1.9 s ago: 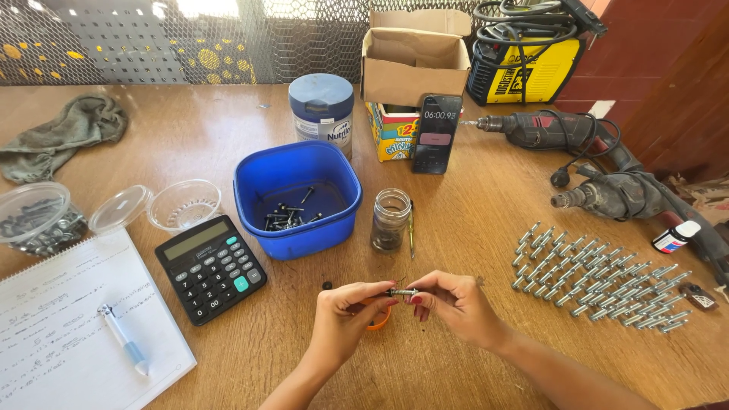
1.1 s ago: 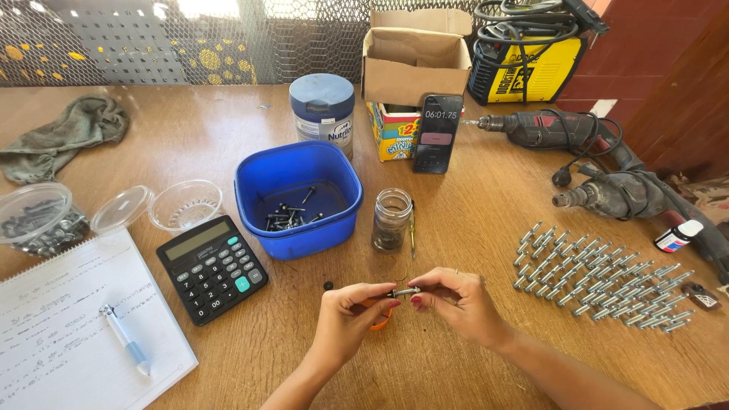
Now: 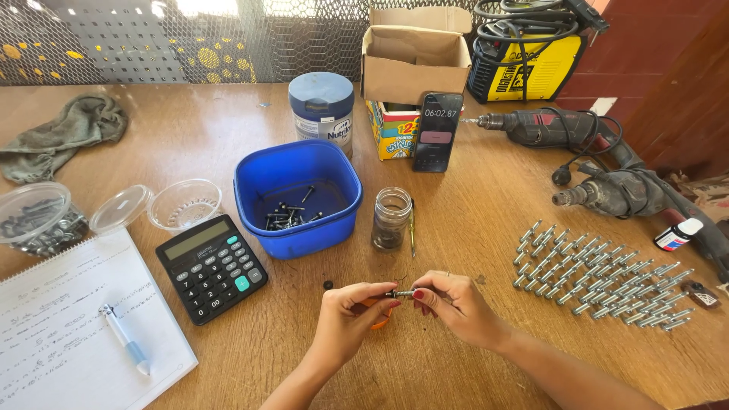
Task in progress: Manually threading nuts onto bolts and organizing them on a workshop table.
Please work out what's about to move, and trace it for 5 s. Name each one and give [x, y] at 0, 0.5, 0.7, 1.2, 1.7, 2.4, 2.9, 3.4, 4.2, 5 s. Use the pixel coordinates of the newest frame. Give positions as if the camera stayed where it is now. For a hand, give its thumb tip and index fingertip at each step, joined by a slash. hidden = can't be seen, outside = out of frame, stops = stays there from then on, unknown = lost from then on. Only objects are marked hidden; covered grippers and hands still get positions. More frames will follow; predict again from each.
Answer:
right hand: [416, 295]/[410, 298] [412, 300]/[409, 283] [413, 298]/[409, 285] [417, 291]/[415, 302] [413, 298]/[409, 290] [415, 299]/[410, 286] [416, 292]/[418, 313] [413, 300]/[410, 288] [418, 290]/[422, 316] [416, 296]/[414, 308]

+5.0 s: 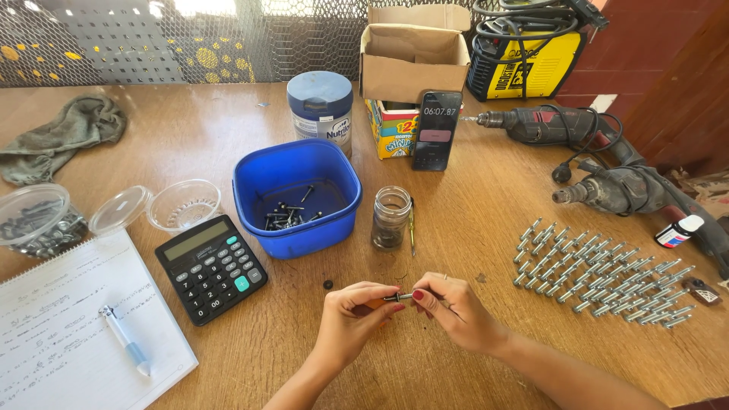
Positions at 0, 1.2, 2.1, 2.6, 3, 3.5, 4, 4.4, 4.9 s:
right hand: [416, 295]/[415, 307] [414, 297]/[414, 310] [414, 298]/[411, 305] [410, 303]/[407, 288] [415, 302]/[411, 306] [412, 303]/[407, 289] [415, 304]/[413, 312] [417, 301]/[410, 311] [416, 305]/[412, 304]

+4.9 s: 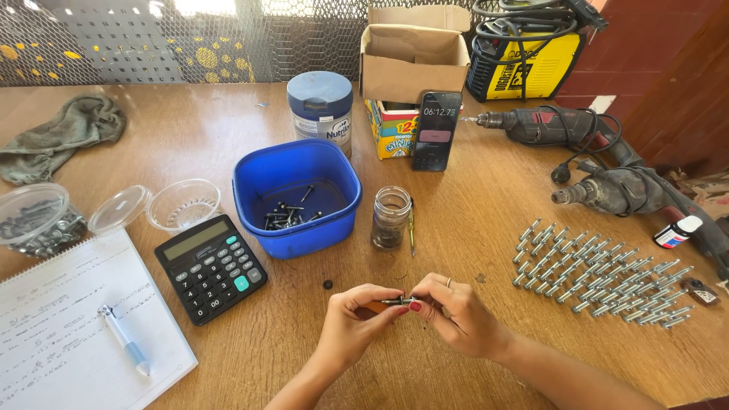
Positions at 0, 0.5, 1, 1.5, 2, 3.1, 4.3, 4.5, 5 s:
silver bolt: [400, 302] [398, 301] [397, 298] [401, 304] [399, 299] [394, 287] [409, 309] stops
left hand: [406, 311]/[403, 298] [407, 309]/[403, 299] [401, 309]/[400, 294] [410, 314]/[409, 300] [405, 308]/[403, 295] [393, 298]/[395, 286] [406, 315]/[408, 283] [402, 308]/[404, 282] [406, 316]/[408, 287]
right hand: [416, 305]/[412, 304] [415, 299]/[409, 306] [416, 302]/[413, 296] [413, 296]/[418, 315] [412, 303]/[407, 300] [409, 300]/[394, 302] [404, 333]/[406, 323] [407, 323]/[395, 322] [404, 333]/[406, 327]

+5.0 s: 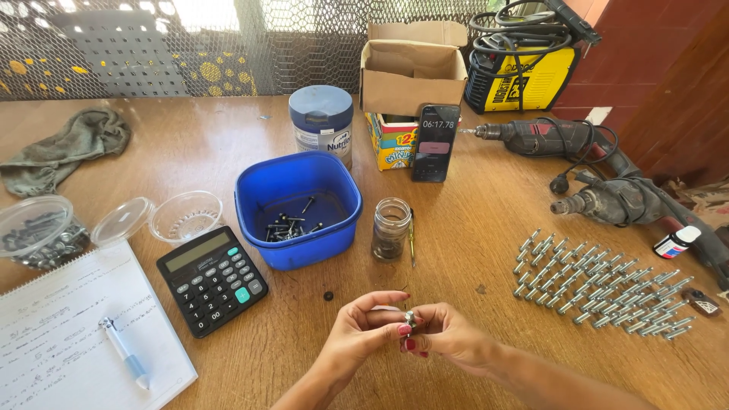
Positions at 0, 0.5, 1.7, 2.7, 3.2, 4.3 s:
right hand: [404, 345]/[406, 339] [409, 331]/[394, 337] [407, 341]/[411, 338] stops

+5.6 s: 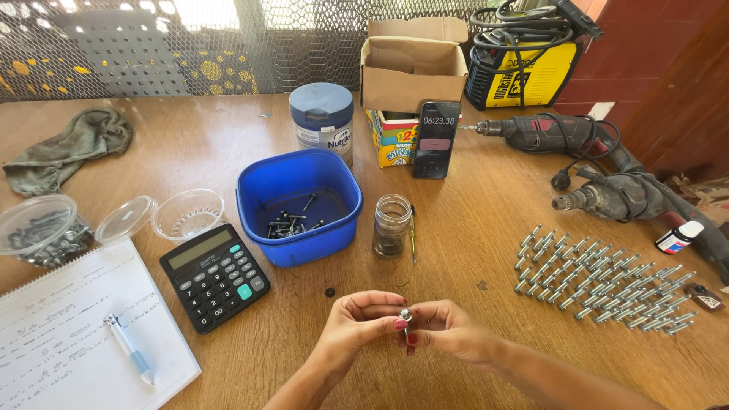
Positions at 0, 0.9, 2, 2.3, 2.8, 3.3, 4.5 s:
silver bolt: hidden hidden hidden hidden hidden [460, 240] [406, 296]
black rubber washer: hidden hidden [367, 326] [367, 326] hidden hidden [396, 290]
left hand: [403, 322]/[404, 304] [405, 323]/[403, 303] [262, 221]/[276, 227] [285, 221]/[281, 215] [361, 304]/[365, 308] [354, 317]/[358, 317] [393, 296]/[392, 282]
right hand: [407, 337]/[397, 334] [406, 337]/[406, 328] [543, 228]/[539, 219] [533, 232]/[527, 229] [535, 217]/[532, 215] [471, 232]/[465, 235] [408, 304]/[401, 293]

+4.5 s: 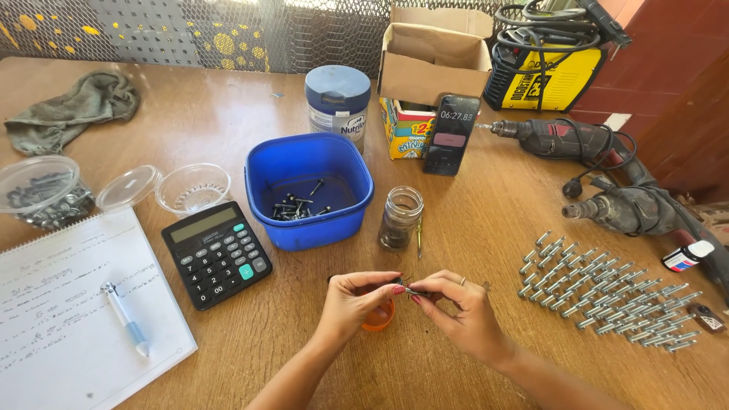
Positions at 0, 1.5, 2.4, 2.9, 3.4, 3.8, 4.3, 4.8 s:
left hand: [400, 290]/[399, 275] [404, 294]/[403, 277] [404, 298]/[404, 279] [410, 307]/[405, 289] [407, 303]/[406, 287] [411, 307]/[410, 290] [407, 301]/[404, 287] [413, 307]/[412, 290]
right hand: [415, 300]/[410, 288] [425, 297]/[423, 281] [425, 299]/[418, 289] [429, 290]/[418, 303] [423, 302]/[417, 286] [426, 293]/[423, 316] [424, 299]/[419, 285] [428, 288]/[426, 318]

